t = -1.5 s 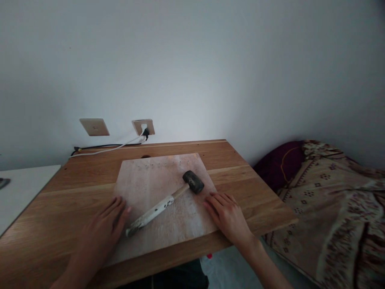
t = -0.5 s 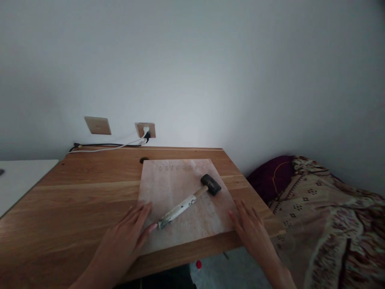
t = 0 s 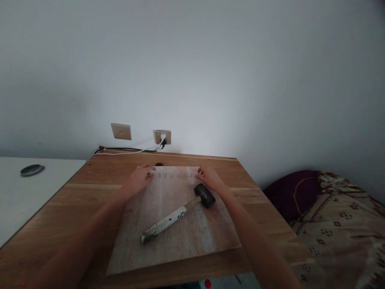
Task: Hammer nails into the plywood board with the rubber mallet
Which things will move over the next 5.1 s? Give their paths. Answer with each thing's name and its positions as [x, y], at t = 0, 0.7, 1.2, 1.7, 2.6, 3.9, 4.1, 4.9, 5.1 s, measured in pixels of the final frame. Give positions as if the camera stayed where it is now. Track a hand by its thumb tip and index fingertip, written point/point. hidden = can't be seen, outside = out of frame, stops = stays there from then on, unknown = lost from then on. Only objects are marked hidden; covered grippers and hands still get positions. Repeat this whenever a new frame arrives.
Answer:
plywood board: [176, 213] [176, 213] [176, 213] [176, 213] [176, 213] [127, 207] [106, 207] [160, 213] [169, 214]
bunch of small nails: [174, 174] [173, 174] [170, 174] [190, 168] [169, 176] [164, 188] stops
left hand: [152, 175]/[156, 172] [161, 176]/[159, 177] [164, 167]/[162, 172] [166, 165]/[164, 173] unknown
right hand: [198, 176]/[198, 175] [189, 173]/[191, 175] [183, 171]/[187, 177] [185, 159]/[185, 169] [171, 169]/[170, 170] [170, 222]/[174, 206] [147, 225]/[152, 206] [206, 224]/[207, 217] [197, 239]/[196, 223]

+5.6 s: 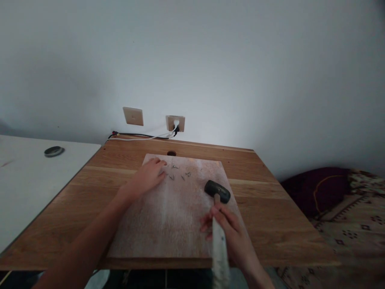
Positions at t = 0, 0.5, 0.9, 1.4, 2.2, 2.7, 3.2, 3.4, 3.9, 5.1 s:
rubber mallet with white handle: [218, 225] [240, 205] [239, 208] [239, 208] [233, 193] [230, 193] [233, 195] [232, 194] stops
left hand: [163, 173]/[167, 169] [163, 179]/[168, 181] [196, 170]/[199, 170] [210, 169]/[213, 171] [209, 171]/[213, 163] [197, 168]/[201, 164] [185, 174]/[191, 175] [186, 171]/[189, 173] [199, 168]/[202, 171] [201, 169]/[207, 166]
right hand: [212, 207]/[209, 216] [229, 198]/[235, 187] [229, 194]/[227, 195] [229, 194]/[227, 195] [227, 181]/[225, 184] [223, 183]/[220, 184] [225, 184]/[223, 186] [226, 182]/[224, 186] [227, 179]/[225, 181] [225, 180]/[224, 185]

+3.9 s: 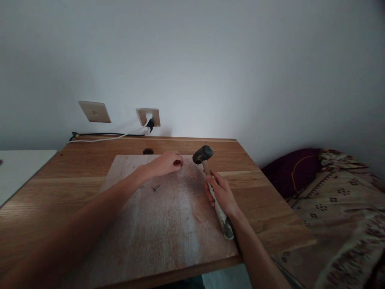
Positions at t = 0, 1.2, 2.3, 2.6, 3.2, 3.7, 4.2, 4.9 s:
rubber mallet with white handle: [212, 189] [209, 189] [202, 190] [201, 190] [200, 192] [200, 192] [201, 190] [194, 189]
left hand: [178, 166]/[182, 169] [180, 166]/[187, 163] [182, 167]/[185, 158] [182, 167]/[185, 158] [176, 166]/[182, 160] [168, 173]/[168, 175] [172, 167]/[174, 170] [173, 167]/[176, 162]
right hand: [205, 175]/[204, 177] [202, 177]/[203, 182] [193, 175]/[191, 174] [192, 175]/[190, 174] [190, 177]/[189, 173] [189, 178]/[188, 173] [191, 176]/[190, 174] [185, 176]/[185, 175]

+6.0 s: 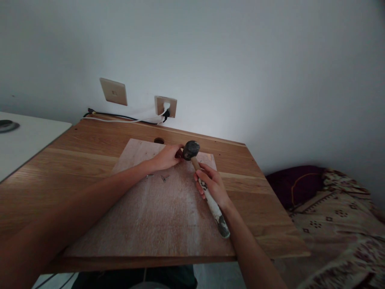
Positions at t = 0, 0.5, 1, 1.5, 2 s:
left hand: [181, 159]/[188, 152] [181, 159]/[187, 154] [180, 154]/[187, 147] [159, 159]/[162, 160] [169, 163]/[170, 164]

